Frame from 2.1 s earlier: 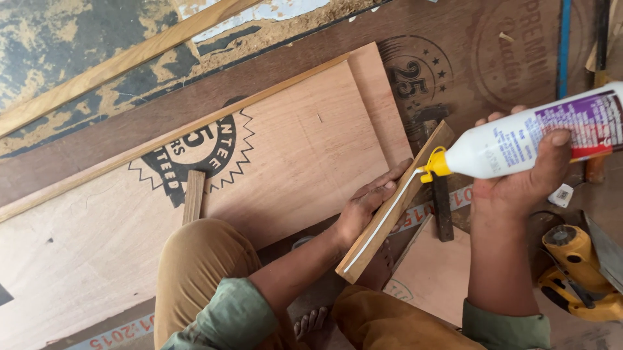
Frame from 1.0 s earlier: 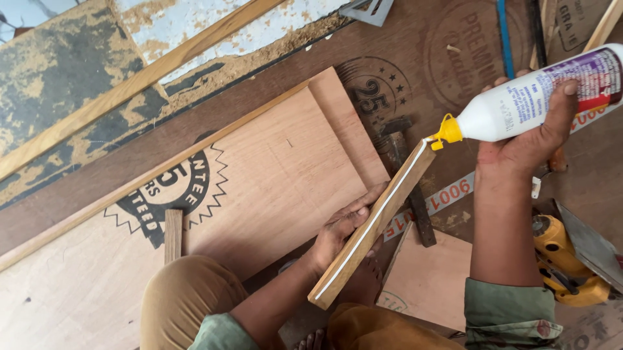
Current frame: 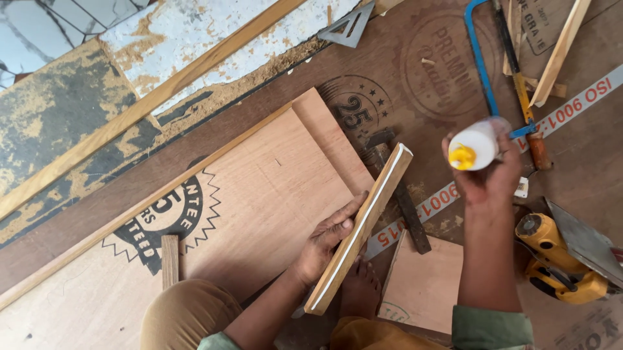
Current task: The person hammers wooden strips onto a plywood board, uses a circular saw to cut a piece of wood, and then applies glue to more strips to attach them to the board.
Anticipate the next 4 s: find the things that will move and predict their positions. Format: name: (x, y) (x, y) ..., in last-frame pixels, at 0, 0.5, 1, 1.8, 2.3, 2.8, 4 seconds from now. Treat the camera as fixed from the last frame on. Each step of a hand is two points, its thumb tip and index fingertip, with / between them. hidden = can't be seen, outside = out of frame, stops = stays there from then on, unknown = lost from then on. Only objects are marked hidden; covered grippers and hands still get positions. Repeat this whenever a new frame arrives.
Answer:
white glue bottle with yellow cap: (479, 144) (469, 161) (476, 171) stops
short wooden strip: (358, 229) (355, 225) (349, 222) (352, 225) (352, 226) (350, 223) (321, 200)
left hand: (347, 216)/(365, 197) (346, 224)/(357, 204) (338, 216)/(350, 194) (344, 223)/(355, 203) (343, 221)/(356, 200) (338, 215)/(354, 196) (307, 190)/(320, 168)
right hand: (508, 133)/(486, 122) (486, 157)/(459, 153) (445, 198)/(446, 183) (396, 184)/(411, 136) (399, 196)/(402, 146) (388, 211)/(385, 155) (331, 331)/(307, 279)

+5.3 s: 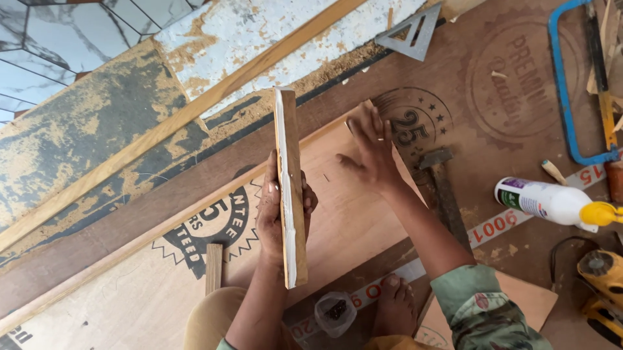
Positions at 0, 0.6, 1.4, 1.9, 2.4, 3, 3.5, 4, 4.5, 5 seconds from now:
short wooden strip: (290, 189) (319, 181) (380, 200) (408, 161) (384, 165) (383, 169) (370, 165) (371, 168) (376, 166) (377, 174)
hammer with dark wooden handle: (447, 204) (447, 204) (447, 204) (447, 204) (447, 204) (447, 204) (446, 195) (470, 211) (451, 189) (436, 153)
left hand: (268, 185)/(278, 147) (307, 183)/(300, 149) (372, 204)/(361, 175) (368, 215)/(385, 181) (373, 218)/(395, 193) (377, 181)/(401, 164) (383, 210)/(388, 191) (386, 213)/(390, 190) (392, 210)/(394, 181) (385, 196)/(382, 168)
right hand: (340, 158)/(352, 113) (377, 182)/(383, 158) (394, 234)/(408, 210) (429, 191)/(444, 173) (401, 190)/(411, 172) (410, 189)/(422, 169) (431, 209)/(452, 178) (461, 230)/(471, 203) (440, 206)/(442, 168) (430, 174)/(441, 140)

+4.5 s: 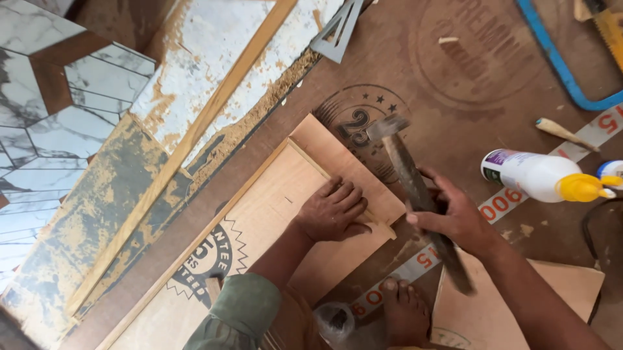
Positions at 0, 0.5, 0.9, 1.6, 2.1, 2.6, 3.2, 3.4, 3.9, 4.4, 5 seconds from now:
hammer with dark wooden handle: (421, 199) (393, 163) (372, 165) (365, 172) (362, 168) (358, 169) (363, 163) (362, 170) (360, 171) (364, 176) (358, 180)
left hand: (369, 230)/(363, 200) (359, 217)/(349, 188) (359, 216)/(345, 189) (356, 210)/(341, 194) stops
right hand: (413, 219)/(414, 173) (397, 185)/(400, 146) (377, 182)/(364, 140) (368, 188)/(360, 143) (366, 185)/(360, 139) (360, 185)/(352, 143) (360, 183)/(356, 139) (359, 187)/(352, 147) (357, 188)/(350, 146) (356, 188)/(354, 145) (351, 191)/(355, 151)

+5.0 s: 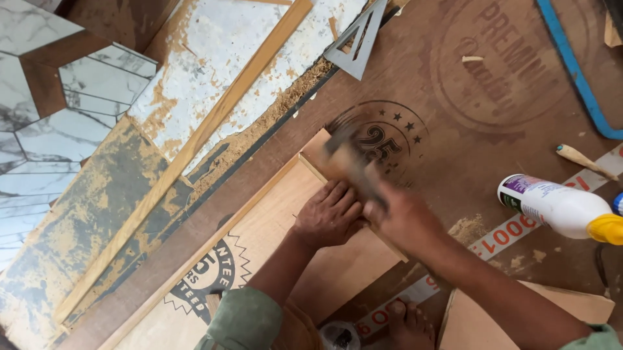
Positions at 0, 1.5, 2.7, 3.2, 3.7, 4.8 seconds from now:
short wooden strip: (353, 207) (350, 208) (346, 246) (346, 246) (346, 246) (376, 187)
hammer with dark wooden handle: (376, 197) (417, 228) (423, 225) (426, 227) (453, 200) (470, 240)
long plywood board with black stamp: (222, 289) (222, 289) (222, 289) (223, 284) (223, 279) (273, 271)
left hand: (367, 223)/(357, 205) (335, 216)/(340, 193) unknown
right hand: (367, 206)/(372, 163) (417, 248)/(416, 205) (407, 229)/(408, 203) (407, 235)/(409, 206) (436, 204)/(458, 174) (456, 252)/(480, 221)

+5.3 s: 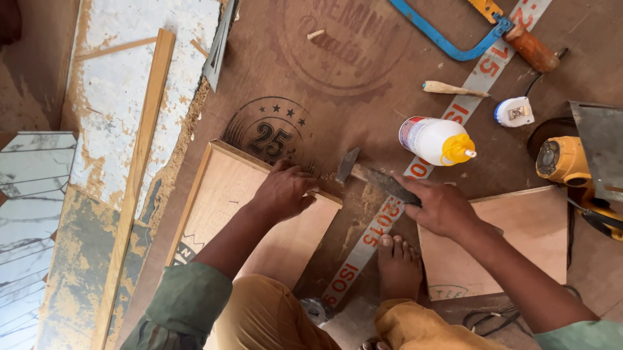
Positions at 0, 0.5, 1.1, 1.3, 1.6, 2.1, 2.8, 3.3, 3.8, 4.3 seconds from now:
hammer with dark wooden handle: (409, 194) (410, 195) (410, 188) (409, 190) (412, 184) (409, 193) (407, 206) (396, 209) (364, 161) (359, 167)
left hand: (313, 200)/(318, 189) (314, 200)/(320, 189) (316, 200)/(323, 191) (316, 200)/(322, 190) (317, 199)/(321, 191) (317, 197)/(321, 191) (318, 197)/(320, 192) (315, 195)/(318, 188) (271, 186)/(271, 155) (271, 181)/(272, 156)
right hand: (405, 209)/(396, 172) (406, 206)/(394, 170) (408, 203)/(397, 165) (407, 202)/(399, 168) (404, 200)/(403, 163) (407, 205)/(401, 169) (410, 214)/(396, 181) (406, 219)/(395, 182) (363, 175)/(352, 135) (362, 179)/(344, 144)

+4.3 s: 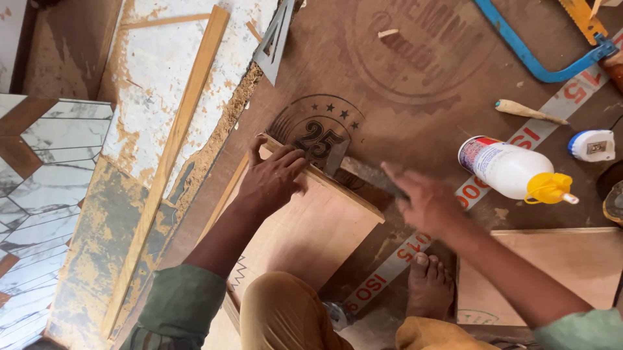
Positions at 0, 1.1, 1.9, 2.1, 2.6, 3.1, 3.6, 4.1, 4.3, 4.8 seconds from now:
hammer with dark wooden handle: (397, 188) (392, 197) (396, 166) (392, 157) stops
left hand: (302, 189)/(307, 163) (302, 185)/(306, 161) (282, 226)/(265, 196) (284, 229)/(273, 201) (286, 228)/(269, 211) (284, 224)/(266, 208) (280, 227)/(262, 204) stops
right hand: (399, 202)/(386, 162) (400, 208)/(394, 164) (364, 198)/(355, 173) (299, 204)/(279, 187) (278, 157)/(263, 107) (276, 156)/(268, 94) (274, 171)/(244, 114) (284, 169)/(257, 133) (276, 180)/(256, 151) (300, 202)/(295, 162)

